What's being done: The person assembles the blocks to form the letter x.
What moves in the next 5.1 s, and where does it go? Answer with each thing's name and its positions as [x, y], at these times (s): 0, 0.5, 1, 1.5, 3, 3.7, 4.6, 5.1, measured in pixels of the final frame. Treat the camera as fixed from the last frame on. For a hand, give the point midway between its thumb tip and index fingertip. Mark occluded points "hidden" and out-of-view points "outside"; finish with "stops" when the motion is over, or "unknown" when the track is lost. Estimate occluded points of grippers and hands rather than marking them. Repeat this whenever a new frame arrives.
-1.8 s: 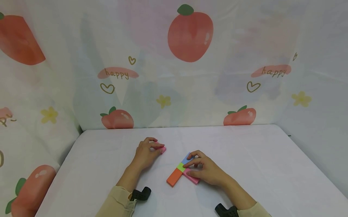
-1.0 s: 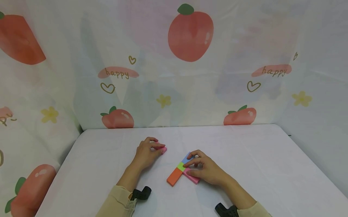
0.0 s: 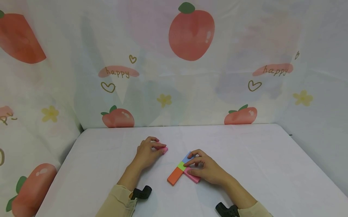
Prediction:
pink rectangular block: [161, 147] [162, 147] [162, 148] [163, 149] [164, 150] [165, 151] [168, 153] [169, 155]
left hand: [172, 148] [172, 148] [173, 149] [173, 150] [174, 151] [175, 152] [178, 154] [179, 155]

